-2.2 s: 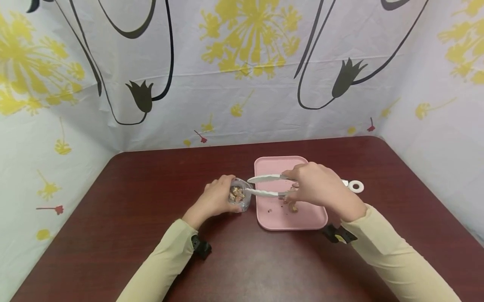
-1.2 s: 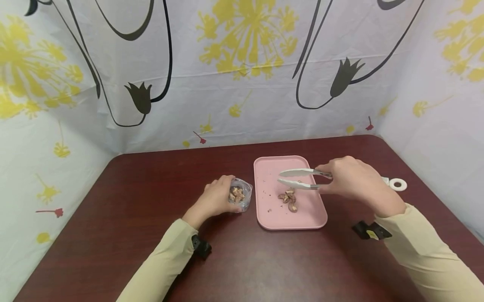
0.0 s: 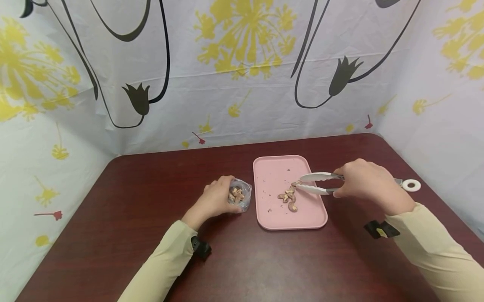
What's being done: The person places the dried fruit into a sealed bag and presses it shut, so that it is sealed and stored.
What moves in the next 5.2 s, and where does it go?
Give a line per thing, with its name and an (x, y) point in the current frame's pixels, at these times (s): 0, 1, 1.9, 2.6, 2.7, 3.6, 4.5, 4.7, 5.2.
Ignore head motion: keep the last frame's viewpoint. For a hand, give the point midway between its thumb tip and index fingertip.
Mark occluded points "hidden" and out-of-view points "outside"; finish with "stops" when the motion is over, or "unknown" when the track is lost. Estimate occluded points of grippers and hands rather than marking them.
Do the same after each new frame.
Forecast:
white-tipped metal tongs: (346, 184) (344, 182) (316, 181) (292, 185) (288, 186) (288, 184) (319, 179) (328, 180) (343, 184)
oblong brown dried fruit piece: (294, 185) (293, 182) (263, 180) (242, 189) (238, 190) hidden hidden hidden hidden
right hand: (340, 190) (336, 188) (307, 185) (288, 194) (285, 194) (282, 193) (309, 180) (317, 182) (332, 187)

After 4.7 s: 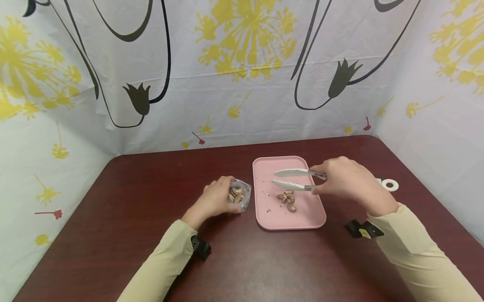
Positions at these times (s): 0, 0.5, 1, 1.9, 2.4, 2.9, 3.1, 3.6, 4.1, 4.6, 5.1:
white-tipped metal tongs: (327, 181) (341, 185) (342, 188) (339, 187) (328, 185) (310, 180) (300, 180) (281, 183) (282, 183) (297, 182) (318, 185)
small tan dried fruit piece: (288, 193) (288, 193) (288, 192) (288, 187) (276, 185) (258, 181) (248, 181) (234, 189) (236, 192) hidden hidden
right hand: (316, 183) (330, 188) (334, 193) (329, 192) (318, 189) (301, 187) (294, 187) (278, 191) (279, 190) (291, 191) (309, 190)

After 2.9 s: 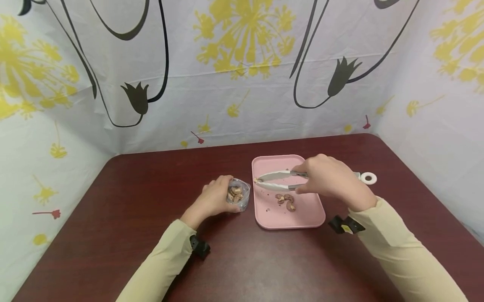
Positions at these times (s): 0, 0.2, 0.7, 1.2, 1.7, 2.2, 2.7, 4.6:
white-tipped metal tongs: (309, 180) (299, 179) (280, 183) (281, 182) (296, 182) (317, 184) (347, 193) (346, 199)
small tan dried fruit piece: (257, 180) (247, 181) (233, 188) (235, 191) hidden hidden hidden hidden
right hand: (300, 186) (293, 187) (277, 190) (278, 189) (289, 190) (308, 189) (336, 199) (332, 204)

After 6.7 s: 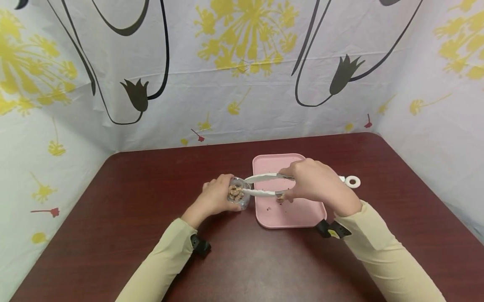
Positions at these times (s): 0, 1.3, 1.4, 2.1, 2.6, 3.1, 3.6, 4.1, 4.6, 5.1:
white-tipped metal tongs: (294, 185) (335, 189) (338, 191) (341, 196) (341, 195) (336, 189) (315, 184) (296, 181) (283, 180) (291, 181)
brown dried fruit piece: hidden (289, 199) (289, 199) (287, 196) (287, 193) (281, 186) (260, 183) (243, 181) (233, 182) (236, 189)
right hand: (288, 193) (323, 194) (325, 196) (328, 200) (328, 199) (323, 194) (304, 189) (288, 189) (277, 187) (283, 188)

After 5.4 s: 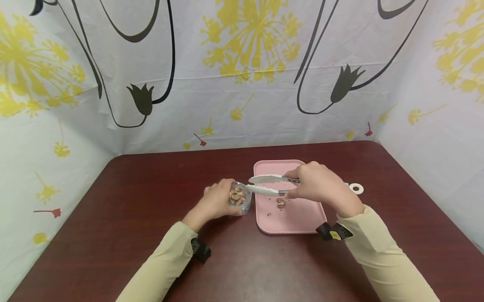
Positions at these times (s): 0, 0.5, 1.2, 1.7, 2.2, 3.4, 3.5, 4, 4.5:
white-tipped metal tongs: (299, 186) (314, 190) (334, 198) (331, 201) (328, 198) (291, 190) (290, 189) (290, 190) (299, 189)
tan and brown dried fruit clump: (281, 203) (281, 203) (281, 203) (280, 201) (277, 198) (239, 192) (238, 192) (239, 193) hidden
right hand: (290, 192) (304, 193) (324, 204) (322, 206) (319, 202) (283, 197) (282, 198) (282, 197) (290, 195)

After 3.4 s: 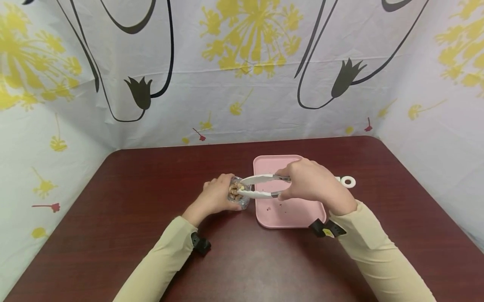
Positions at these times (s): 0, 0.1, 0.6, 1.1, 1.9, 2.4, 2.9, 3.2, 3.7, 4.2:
white-tipped metal tongs: (291, 185) (290, 185) (290, 186) (299, 185) (322, 190) (331, 193) (342, 191) (352, 189) (361, 183) (352, 179)
right hand: (283, 193) (283, 194) (283, 193) (290, 191) (312, 189) (322, 191) (332, 190) (342, 188) (354, 178) (345, 175)

